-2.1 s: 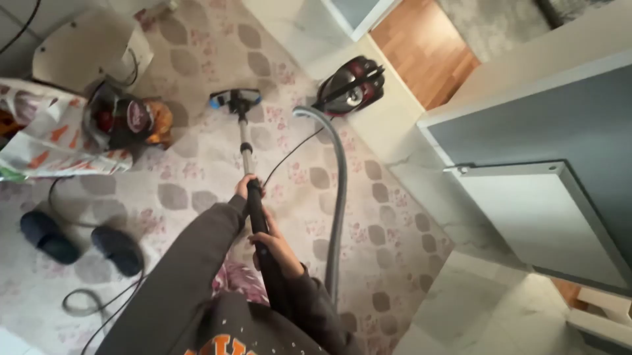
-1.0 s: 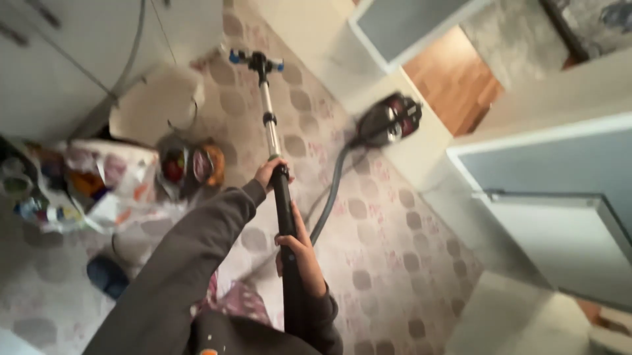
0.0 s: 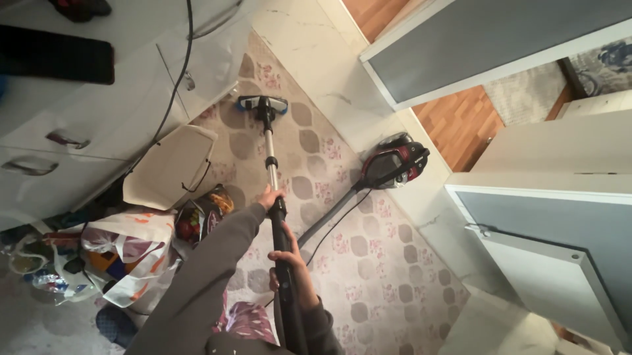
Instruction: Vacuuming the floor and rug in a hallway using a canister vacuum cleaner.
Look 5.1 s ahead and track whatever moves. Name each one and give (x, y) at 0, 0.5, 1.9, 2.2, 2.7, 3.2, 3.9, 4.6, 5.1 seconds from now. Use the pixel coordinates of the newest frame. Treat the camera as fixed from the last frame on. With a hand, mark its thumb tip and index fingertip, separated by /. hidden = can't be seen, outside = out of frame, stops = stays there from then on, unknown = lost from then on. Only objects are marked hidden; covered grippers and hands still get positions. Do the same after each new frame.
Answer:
vacuum cleaner wand with black handle and floor head: (275, 189) (277, 223) (307, 219) (303, 179) (307, 204) (316, 237) (322, 237) (322, 244) (321, 245)
left hand: (286, 192)/(280, 178) (287, 221)/(278, 210) (308, 216)/(304, 210) (305, 180)/(300, 174) (312, 200)/(304, 197) (321, 225)/(314, 223) (327, 219)/(323, 221) (327, 227)/(325, 234) (324, 226)/(324, 233)
right hand: (275, 257)/(284, 222) (279, 305)/(287, 268) (317, 310)/(326, 269) (309, 247)/(316, 219) (327, 269)/(327, 242) (341, 327)/(343, 291) (341, 313)/(340, 281) (347, 326)/(345, 293) (342, 314)/(342, 287)

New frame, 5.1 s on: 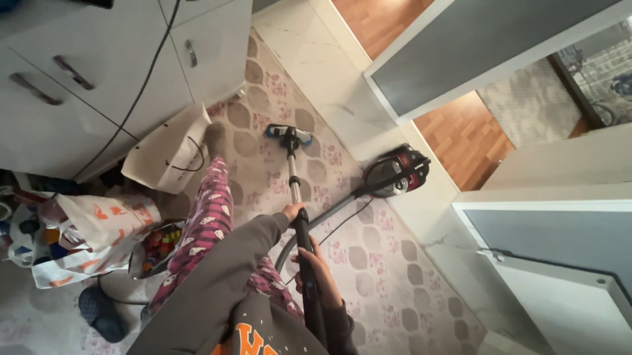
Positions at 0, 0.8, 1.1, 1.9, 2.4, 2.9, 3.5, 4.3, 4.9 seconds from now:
vacuum cleaner wand with black handle and floor head: (298, 205) (297, 192) (291, 177) (277, 132) (286, 134) (280, 95) (245, 86) (243, 65) (224, 86)
left hand: (308, 200)/(308, 209) (306, 190)/(306, 199) (300, 183)/(299, 190) (292, 146)/(289, 154) (300, 152)/(298, 160) (295, 120)/(294, 129) (262, 109)/(262, 119) (262, 91)/(261, 101) (240, 111)/(239, 118)
right hand: (304, 252)/(310, 234) (295, 241)/(305, 218) (280, 219)/(295, 200) (246, 147)/(267, 142) (269, 156)/(290, 149) (245, 100)/(272, 101) (196, 81)/(228, 88) (198, 55)/(227, 59) (167, 92)/(206, 93)

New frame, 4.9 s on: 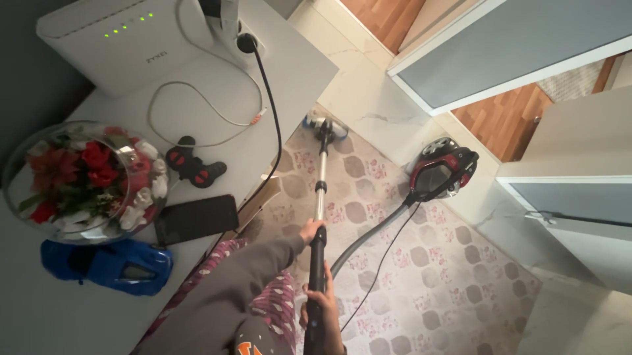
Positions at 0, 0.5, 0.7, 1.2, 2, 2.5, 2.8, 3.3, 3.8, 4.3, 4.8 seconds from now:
vacuum cleaner wand with black handle and floor head: (319, 219) (324, 217) (330, 209) (315, 196) (313, 200) (327, 183) (327, 183) (316, 185) (316, 182) (331, 174) (325, 175)
left hand: (326, 218)/(323, 222) (334, 218)/(332, 224) (340, 213)/(338, 216) (325, 196)/(326, 205) (323, 204)/(324, 212) (338, 190)/(338, 197) (338, 190)/(333, 195) (328, 192)/(329, 200) (326, 187)/(328, 194) (344, 184)/(346, 189) (335, 177)/(338, 184)
right hand: (311, 294)/(327, 262) (318, 294)/(336, 263) (323, 291)/(342, 257) (315, 263)/(330, 234) (308, 282)/(326, 249) (319, 271)/(338, 234) (325, 262)/(342, 230) (320, 244)/(332, 216) (317, 219)/(327, 199) (336, 222)/(347, 199) (325, 207)/(332, 187)

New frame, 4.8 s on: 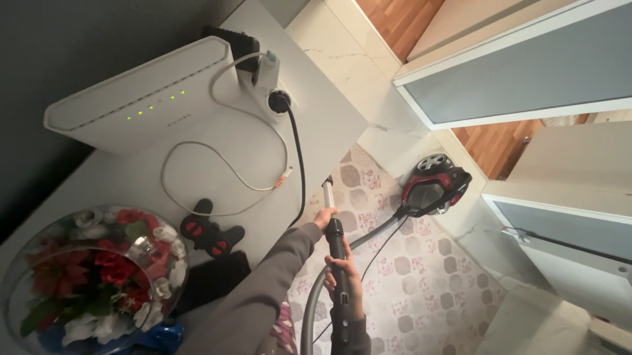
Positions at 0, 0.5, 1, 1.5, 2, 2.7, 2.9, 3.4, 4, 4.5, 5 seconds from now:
vacuum cleaner wand with black handle and floor head: (332, 211) (327, 224) (336, 215) (331, 220) (360, 234) (348, 229) (350, 226) (348, 234) (348, 231) (339, 251) (360, 253)
left hand: (339, 207)/(340, 212) (336, 224)/(335, 229) (343, 212)/(342, 216) (341, 217)/(337, 212) (372, 237)/(368, 241) (357, 229)/(359, 233) (359, 233)/(355, 229) (362, 282)/(334, 252) (357, 240)/(340, 239) (350, 261)/(338, 252) (375, 273)/(356, 261)
right hand: (337, 262)/(343, 235) (333, 288)/(340, 259) (340, 278)/(349, 246) (339, 282)/(345, 253) (370, 300)/(374, 269) (355, 223)/(353, 231) (347, 223)/(351, 213) (346, 234)/(345, 235) (347, 226)/(348, 223) (339, 251)/(342, 241) (363, 251)/(363, 241)

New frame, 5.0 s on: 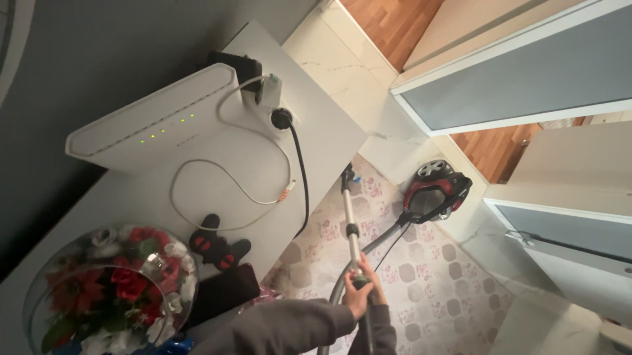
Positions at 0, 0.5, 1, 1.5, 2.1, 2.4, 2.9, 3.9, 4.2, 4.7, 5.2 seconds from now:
vacuum cleaner wand with black handle and floor head: (357, 262) (354, 234) (342, 242) (342, 250) (361, 237) (354, 227) (343, 237) (356, 239) (337, 243) (337, 241) (353, 243)
left hand: (372, 283)/(353, 271) (367, 246)/(349, 236) (352, 257)/(336, 248) (352, 268)/(335, 258) (373, 256)/(356, 244) (366, 242)/(348, 234) (354, 251)/(338, 244) (367, 260)/(349, 248) (349, 258)/(331, 250) (350, 255)/(332, 249) (367, 263)/(348, 252)
right hand: (359, 261)/(359, 250) (357, 231)/(356, 221) (343, 239)/(346, 229) (345, 249)/(348, 239) (363, 234)/(365, 222) (358, 228)/(357, 217) (345, 235)/(346, 225) (357, 236)/(360, 224) (340, 242)/(341, 231) (340, 239)/(339, 229) (355, 239)/(355, 228)

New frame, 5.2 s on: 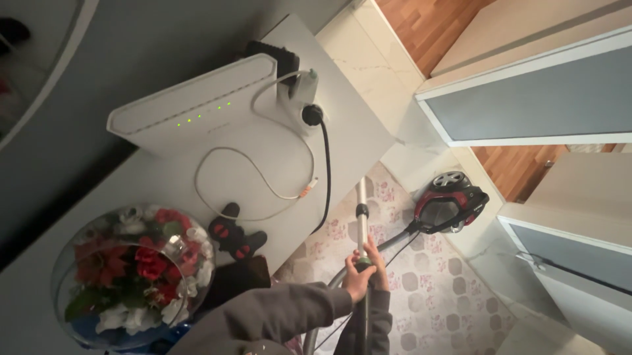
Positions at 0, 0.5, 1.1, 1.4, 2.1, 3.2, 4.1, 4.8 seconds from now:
vacuum cleaner wand with black handle and floor head: (362, 247) (354, 241) (361, 244) (364, 244) (348, 243) (346, 244) (357, 248) (346, 246)
left hand: (374, 268)/(356, 254) (366, 254)/(348, 246) (372, 260)/(354, 250) (376, 263)/(357, 251) (359, 257)/(341, 249) (357, 258)/(340, 250) (369, 266)/(351, 255) (353, 249)/(354, 258)
right hand: (365, 242)/(365, 231) (357, 239)/(357, 229) (364, 240)/(365, 229) (367, 239)/(369, 227) (351, 239)/(352, 229) (349, 241)/(350, 230) (361, 245)/(362, 233) (358, 266)/(348, 258)

